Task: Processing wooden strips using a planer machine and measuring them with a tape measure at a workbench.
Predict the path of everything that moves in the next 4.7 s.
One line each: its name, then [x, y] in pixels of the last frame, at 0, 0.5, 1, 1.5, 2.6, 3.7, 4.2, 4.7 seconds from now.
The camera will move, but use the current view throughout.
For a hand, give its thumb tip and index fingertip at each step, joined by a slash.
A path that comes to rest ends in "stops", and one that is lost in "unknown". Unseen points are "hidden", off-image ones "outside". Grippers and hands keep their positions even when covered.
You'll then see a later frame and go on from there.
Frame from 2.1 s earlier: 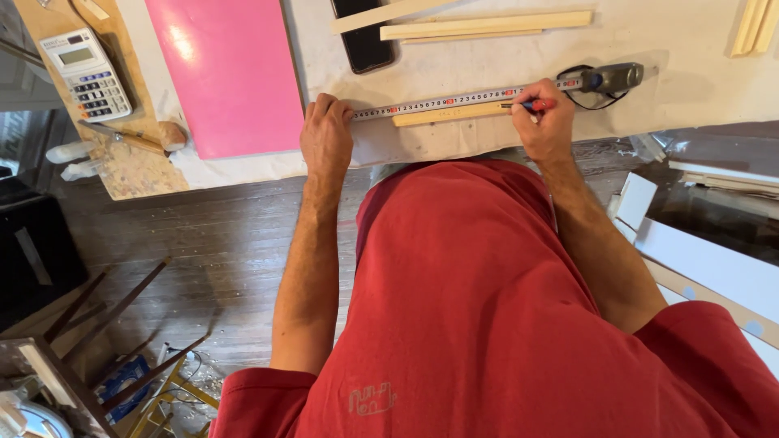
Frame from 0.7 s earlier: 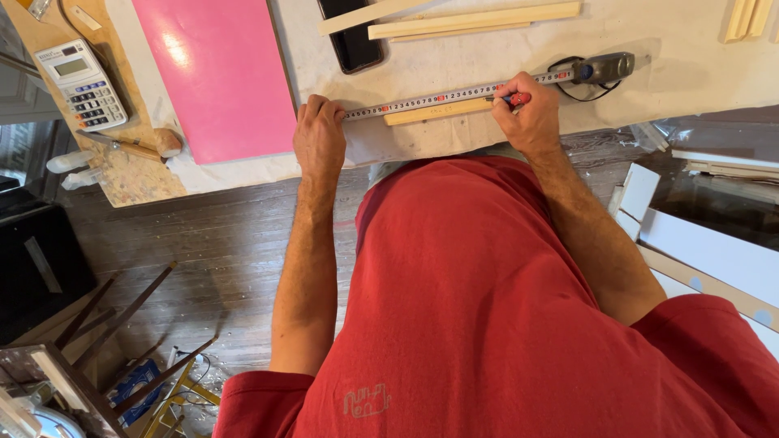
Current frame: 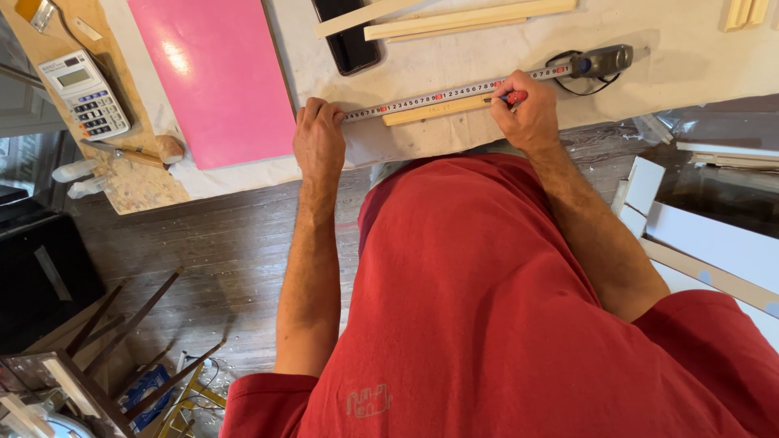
red and blue marking pen: [508, 97] [509, 95] [455, 106] [476, 102] [469, 102] [428, 116] [429, 114] [437, 112]
right hand: [496, 97]/[497, 98] [497, 98]/[496, 98] [446, 109]/[443, 107] [460, 103]/[457, 101] [452, 109]/[451, 106] [412, 119]/[413, 119] [413, 115]/[415, 117] [420, 115]/[421, 117]

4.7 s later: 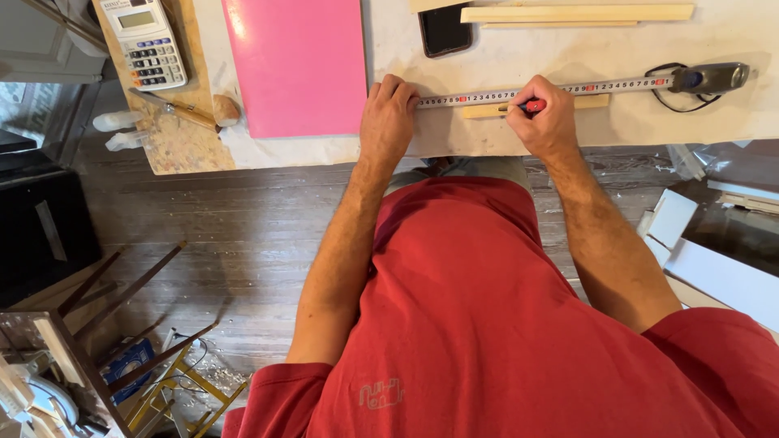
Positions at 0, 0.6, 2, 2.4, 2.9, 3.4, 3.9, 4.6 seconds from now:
red and blue marking pen: [526, 107] [528, 105] [551, 60] [540, 61] [540, 61] [540, 61] [540, 61] hidden
short wooden strip: [536, 107] [536, 107] [536, 107] [536, 107] [555, 98] [547, 121] [447, 179] [278, 287]
pair of long wooden strips: [576, 15] [576, 15] [576, 15] [576, 15] outside outside outside [239, 232]
left hand: [411, 96]/[414, 97] [413, 95]/[414, 97] [415, 91]/[415, 92] [413, 84]/[415, 82] [494, 104]/[500, 92] [508, 135]/[514, 130] [410, 211]/[413, 200] [282, 339]/[269, 331]
right hand: [514, 107]/[516, 108] [516, 106]/[519, 106] [535, 65]/[555, 63] [634, 47]/[641, 34] [649, 4]/outside [683, 45]/[697, 49] outside [263, 268]/[264, 259]

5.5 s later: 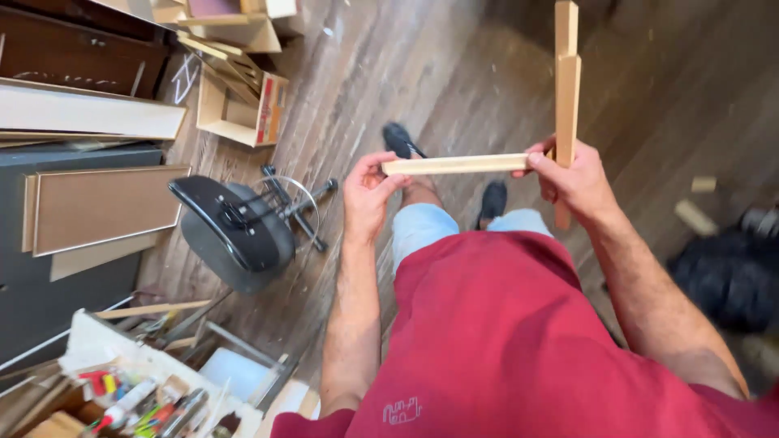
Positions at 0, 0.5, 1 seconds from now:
short wooden strip: [456, 164] outside outside
pair of long wooden strips: [566, 112] outside outside
left hand: [402, 177]/[392, 156] outside outside
right hand: [529, 158]/[526, 157] outside outside

